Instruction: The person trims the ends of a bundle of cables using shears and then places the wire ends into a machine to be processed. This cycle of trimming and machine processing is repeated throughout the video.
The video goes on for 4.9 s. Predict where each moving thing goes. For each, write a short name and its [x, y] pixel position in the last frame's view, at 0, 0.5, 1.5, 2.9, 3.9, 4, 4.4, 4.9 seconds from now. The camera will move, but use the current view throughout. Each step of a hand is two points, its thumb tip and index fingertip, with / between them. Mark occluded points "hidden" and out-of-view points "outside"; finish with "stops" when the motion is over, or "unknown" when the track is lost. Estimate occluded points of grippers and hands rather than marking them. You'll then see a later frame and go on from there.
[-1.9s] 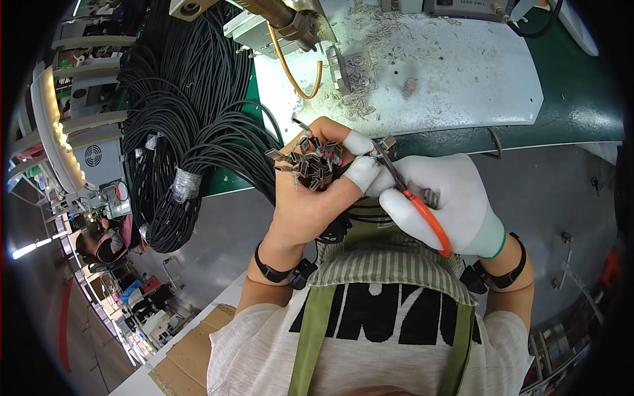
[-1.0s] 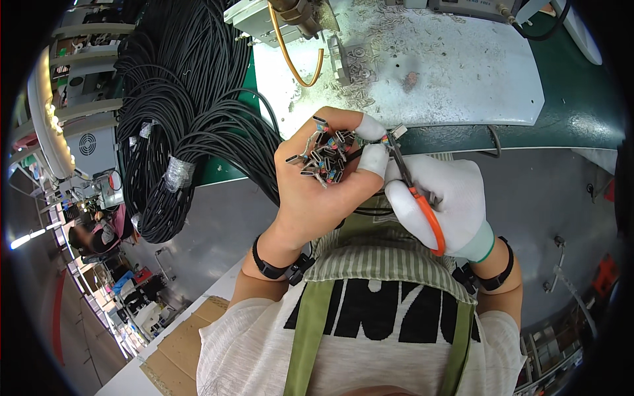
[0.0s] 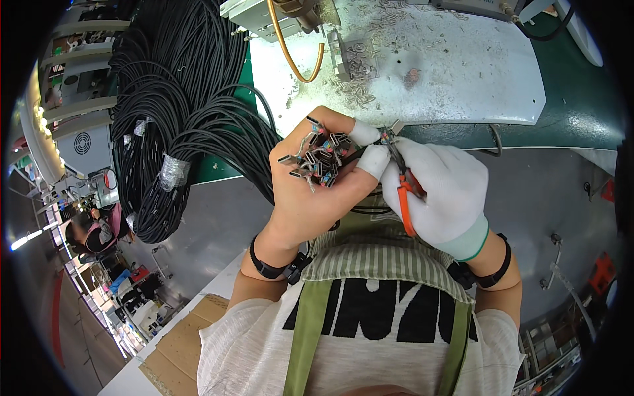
orange-handled shears: [406, 184] [400, 182] [373, 35] [375, 177] [472, 147] [482, 156] [453, 149] [435, 170]
bundle of black cables with metal connectors: [321, 156] [291, 131] [273, 53] [251, 123] [364, 153] [356, 141] [358, 191] [330, 183]
left hand: [383, 157]/[367, 133] [344, 128]/[335, 114] [309, 68]/[308, 63] [278, 114]/[282, 104] [415, 152]/[408, 128] [411, 166]/[405, 137] [405, 183]/[408, 157] [391, 203]/[407, 181]
right hand: [401, 162]/[401, 149] [378, 169]/[382, 175] [341, 38]/[362, 67] [364, 164]/[369, 146] [450, 138]/[438, 148] [456, 138]/[448, 136] [431, 153]/[426, 183] [403, 185]/[411, 207]

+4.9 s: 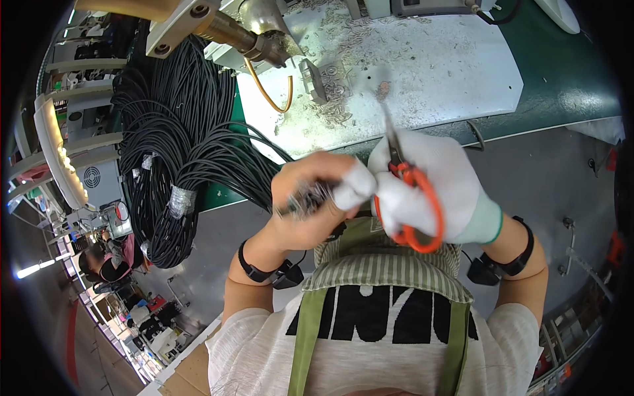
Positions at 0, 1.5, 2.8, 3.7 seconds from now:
orange-handled shears: [406, 174] [390, 179] [339, 61] [375, 169]
bundle of black cables with metal connectors: [311, 198] [280, 145] [264, 101] [309, 178]
left hand: [372, 211]/[380, 188] [320, 140]/[316, 136] [292, 94]/[286, 98] [356, 189]/[356, 166]
right hand: [375, 192]/[389, 212] [364, 170]/[367, 172] [318, 79]/[327, 89] [350, 168]/[362, 159]

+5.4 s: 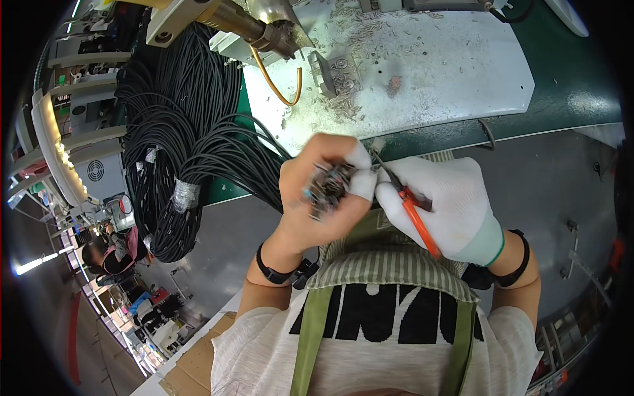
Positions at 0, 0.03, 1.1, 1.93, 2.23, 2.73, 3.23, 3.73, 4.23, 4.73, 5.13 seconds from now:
orange-handled shears: [408, 202] [408, 203] [351, 53] [347, 53] [348, 52] [454, 82] [399, 142] [416, 173] [397, 193] [400, 205] [395, 194]
bundle of black cables with metal connectors: [329, 186] [322, 182] [261, 77] [265, 92] [263, 87] [243, 130] [290, 171] [335, 233] [294, 171] [312, 183] [299, 153]
left hand: [371, 168]/[359, 156] [368, 166]/[354, 153] [299, 77]/[296, 77] [309, 90]/[298, 86] [310, 85]/[299, 83] [285, 122]/[287, 109] [344, 182]/[334, 150] [377, 208]/[378, 182] [354, 172]/[340, 149] [362, 172]/[349, 155] [346, 166]/[336, 153]
right hand: [393, 193]/[392, 182] [392, 192]/[391, 181] [321, 62]/[338, 75] [317, 63]/[335, 82] [320, 73]/[339, 87] [425, 77]/[435, 75] [366, 150]/[386, 160] [391, 193]/[402, 208] [403, 172]/[400, 157] [381, 198]/[381, 183] [370, 191]/[382, 192]

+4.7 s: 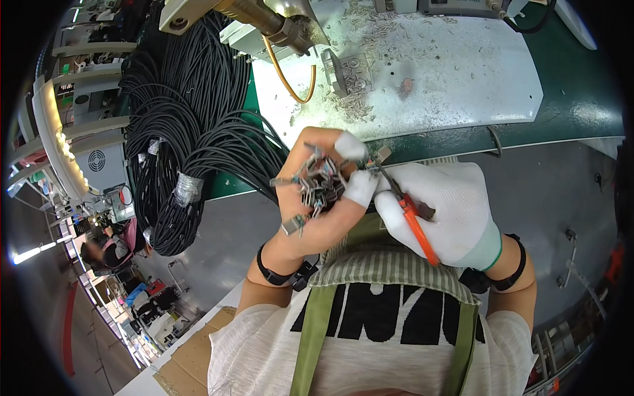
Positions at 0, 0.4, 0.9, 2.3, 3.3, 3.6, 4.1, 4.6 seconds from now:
orange-handled shears: [408, 208] [403, 197] [365, 52] [385, 60] [361, 50] [365, 52] [475, 136] [444, 168]
bundle of black cables with metal connectors: [321, 182] [307, 152] [271, 69] [254, 79] [278, 82] [277, 75] [302, 163] [339, 208]
left hand: [372, 174]/[361, 156] [355, 167]/[345, 153] [311, 75]/[304, 71] [305, 83]/[306, 77] [314, 82]/[311, 82] [316, 80]/[312, 83] [334, 174]/[340, 159] [388, 193]/[380, 166]
right hand: [389, 200]/[390, 186] [378, 192]/[390, 194] [339, 55]/[349, 74] [347, 60]/[366, 93] [335, 65]/[351, 82] [340, 65]/[352, 82] [456, 121]/[461, 114] [419, 162]/[418, 169]

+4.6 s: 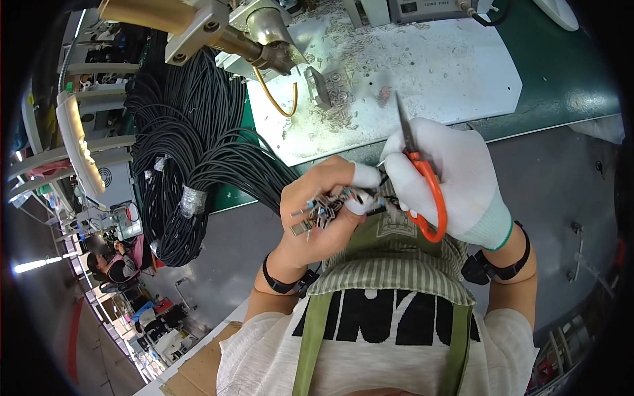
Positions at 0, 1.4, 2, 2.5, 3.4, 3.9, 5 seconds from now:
orange-handled shears: [420, 164] [398, 196] [413, 193] [402, 202] [339, 63] [340, 66] [345, 66]
bundle of black cables with metal connectors: [325, 208] [314, 172] [314, 186] [316, 171] [262, 86] [267, 96] [262, 93]
left hand: [371, 193]/[360, 168] [362, 176]/[346, 153] [360, 182]/[339, 165] [355, 172]/[341, 161] [300, 93]/[298, 91] [302, 96]/[298, 94] [295, 88]/[303, 92]
right hand: [394, 160]/[397, 168] [407, 183]/[402, 162] [409, 168]/[407, 149] [379, 205]/[382, 198] [315, 73]/[339, 98] [317, 80]/[341, 102] [324, 76]/[338, 90]

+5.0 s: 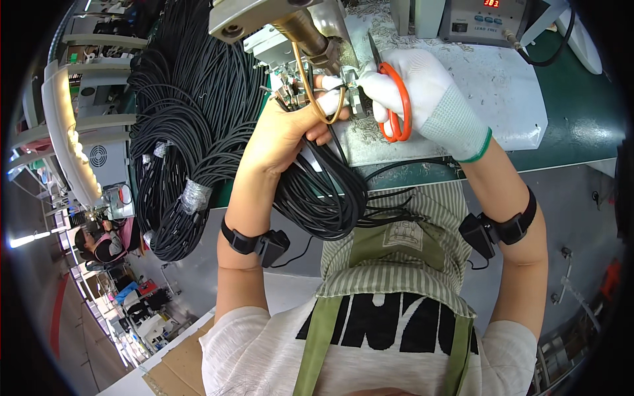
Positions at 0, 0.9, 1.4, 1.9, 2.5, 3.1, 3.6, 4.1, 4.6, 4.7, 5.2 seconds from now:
orange-handled shears: [389, 75] [386, 73] [467, 118] [467, 174] [473, 183] [448, 195] [447, 224] [428, 214] [410, 114] [392, 84] [382, 76]
bundle of black cables with metal connectors: [293, 89] [299, 94] [251, 125] [379, 207] [377, 216] [350, 178] [386, 218] [354, 178] [291, 110] [296, 94] [299, 91]
left hand: [330, 89]/[336, 94] [334, 101]/[328, 109] [296, 121]/[306, 121] [407, 208]/[402, 176] [418, 206]/[428, 184] [399, 190]/[396, 161] [422, 194]/[418, 179] [397, 179]/[388, 165] [335, 117]/[328, 113] [334, 103]/[329, 98] [338, 98]/[330, 96]
right hand: [367, 82]/[376, 99] [360, 82]/[380, 109] [433, 102]/[442, 100] [440, 185]/[439, 187] [453, 186]/[446, 194] [441, 197]/[449, 168] [426, 217]/[442, 214] [418, 203]/[422, 193] [385, 110]/[394, 125] [368, 87]/[382, 108] [354, 91]/[375, 108]

